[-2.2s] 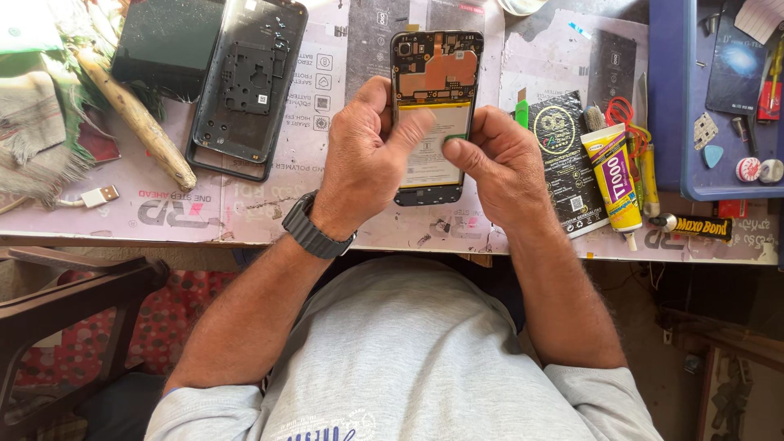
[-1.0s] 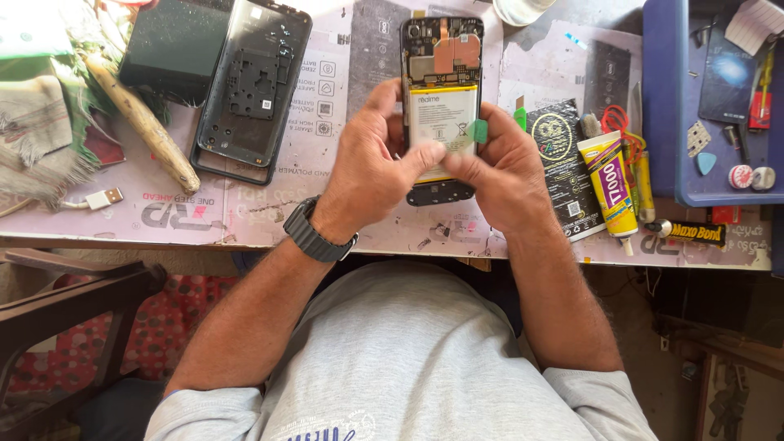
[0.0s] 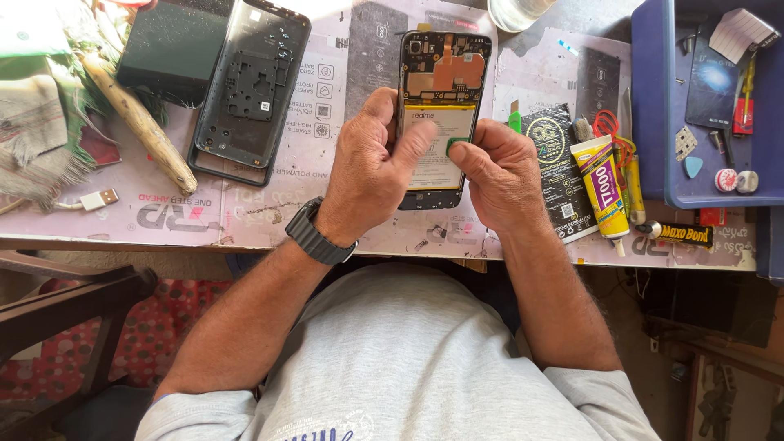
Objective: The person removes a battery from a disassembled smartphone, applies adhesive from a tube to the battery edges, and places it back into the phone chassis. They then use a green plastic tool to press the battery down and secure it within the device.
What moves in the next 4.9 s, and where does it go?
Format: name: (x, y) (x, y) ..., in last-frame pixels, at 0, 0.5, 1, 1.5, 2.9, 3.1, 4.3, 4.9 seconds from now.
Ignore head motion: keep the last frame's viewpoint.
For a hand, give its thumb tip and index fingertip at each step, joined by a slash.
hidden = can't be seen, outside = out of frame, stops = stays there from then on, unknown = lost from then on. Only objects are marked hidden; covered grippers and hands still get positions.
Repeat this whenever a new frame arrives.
opened smartphone with battery: (439, 120) (423, 124) (422, 118) (423, 120) (422, 127) (426, 124) (433, 130) (419, 132)
left hand: (431, 127)/(423, 117) (435, 139)/(423, 111) (424, 120)/(418, 111) (435, 133)/(413, 116) (431, 136)/(421, 108) (432, 135)/(421, 109) (424, 115)/(423, 119) (408, 139)/(402, 129)
right hand: (458, 150)/(449, 135) (463, 149)/(443, 136) (441, 157)/(471, 140) (457, 139)/(465, 142) (444, 145)/(446, 134) (450, 149)/(450, 132) (462, 123)/(443, 109) (452, 175)/(469, 123)

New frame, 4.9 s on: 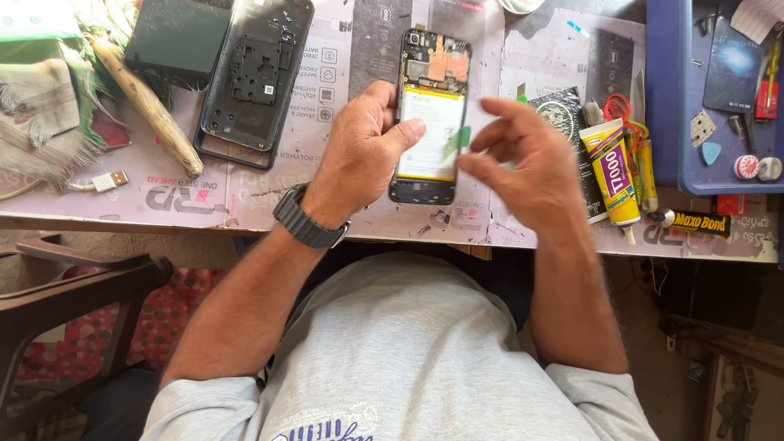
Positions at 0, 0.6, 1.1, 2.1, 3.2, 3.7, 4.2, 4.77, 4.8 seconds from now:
opened smartphone with battery: (430, 118) (413, 125) (422, 130) (428, 146) stops
black phone display panel: (179, 34) (179, 34) (179, 34) (179, 34) (179, 34) (187, 26) (195, 19) outside outside
left hand: (418, 124)/(413, 114) (409, 129)/(386, 135) (416, 144)/(380, 133) (331, 165)/(306, 145) (205, 93)/(151, 54) (198, 75)/(166, 78) (194, 63)/(135, 0) (116, 38)/(55, 13) (111, 36)/(51, 11)
right hand: (463, 162)/(482, 109) (490, 156)/(507, 125) (485, 157)/(499, 127) (438, 141)/(466, 152) (541, 118)/(538, 133) (531, 117)/(533, 129) (503, 126)/(516, 138) (405, 156)/(412, 129) (392, 163)/(394, 131)

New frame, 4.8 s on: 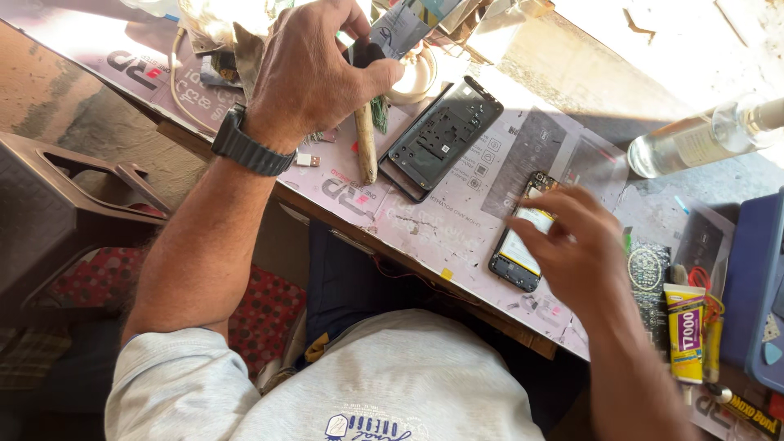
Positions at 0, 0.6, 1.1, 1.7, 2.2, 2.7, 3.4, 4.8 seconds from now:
black phone display panel: (410, 22) (385, 28) (415, 96) stops
roll of clear tape: (413, 74) (430, 70) (529, 145) (356, 119) (385, 106) (409, 99) (611, 236) (602, 259)
red-handled scissors: (400, 35) (400, 35) (400, 35) (402, 33) (410, 15) (494, 82) (636, 194) (636, 194)
left hand: (395, 69)/(364, 38) (377, 74)/(343, 53) (426, 145)/(398, 97) (339, 110)/(354, 111) (367, 81)/(359, 86) (376, 84)/(369, 88) (562, 248)/(539, 231) (538, 227)/(535, 240)
right hand: (515, 231)/(528, 209) (456, 113)/(455, 101) (522, 188)/(519, 182) (411, 32)/(411, 21) outside unknown

